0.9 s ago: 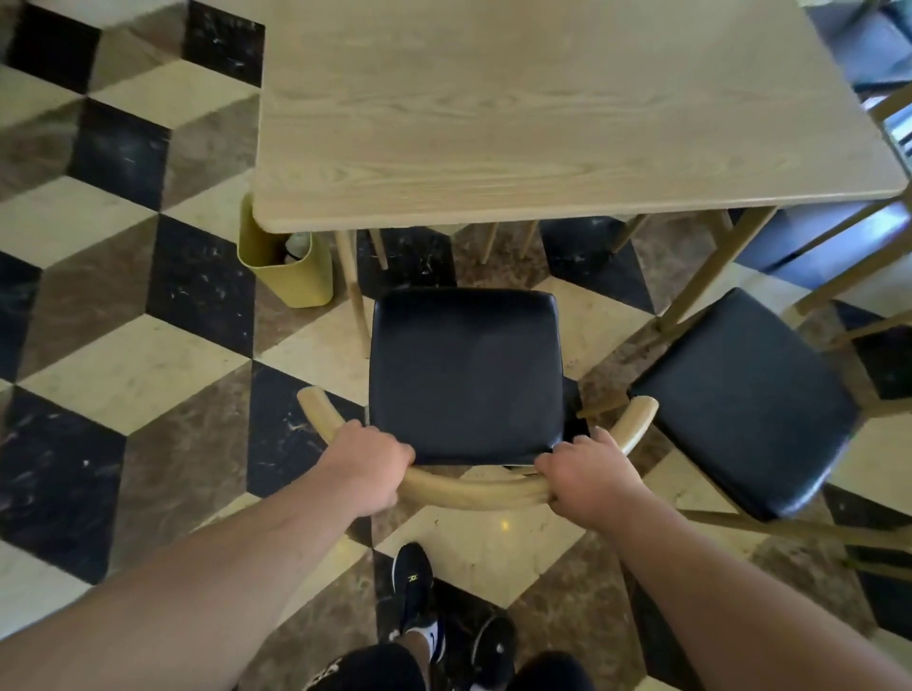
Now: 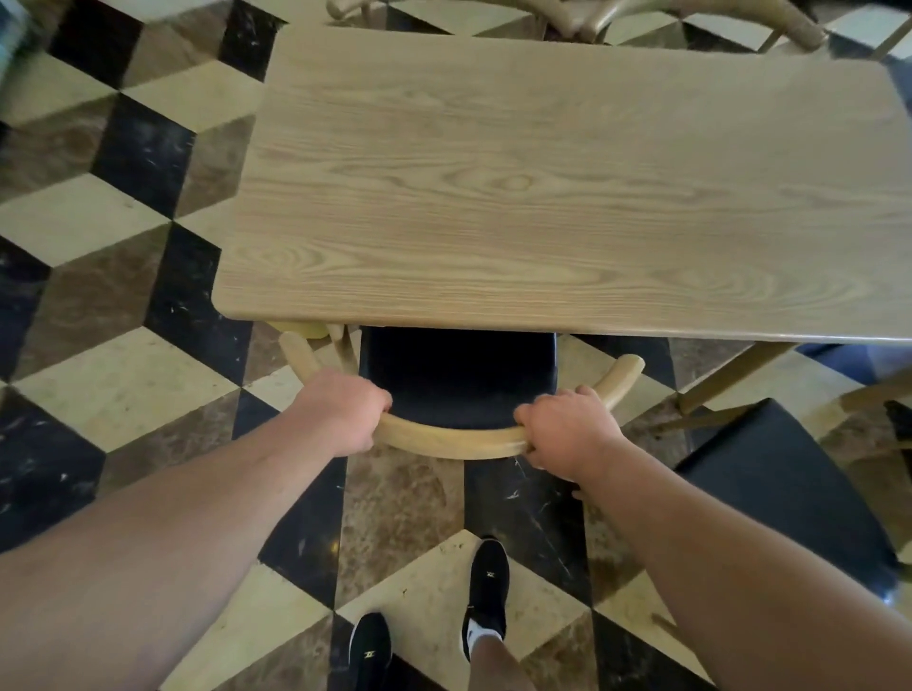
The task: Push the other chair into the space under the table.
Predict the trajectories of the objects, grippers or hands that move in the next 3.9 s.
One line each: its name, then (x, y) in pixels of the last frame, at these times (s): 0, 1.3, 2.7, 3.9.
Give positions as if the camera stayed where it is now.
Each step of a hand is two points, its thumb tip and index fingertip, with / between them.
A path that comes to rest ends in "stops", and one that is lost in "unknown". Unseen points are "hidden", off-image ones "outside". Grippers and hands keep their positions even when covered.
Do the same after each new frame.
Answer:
wooden chair with black seat: (459, 392) (447, 365) stops
wooden chair with black seat: (798, 499) (798, 499) (742, 518) (684, 393)
left hand: (368, 432)/(373, 422) outside/(824, 577) outside (771, 469)/(759, 442)
right hand: (528, 449)/(526, 429) outside outside (885, 477)/(863, 461)

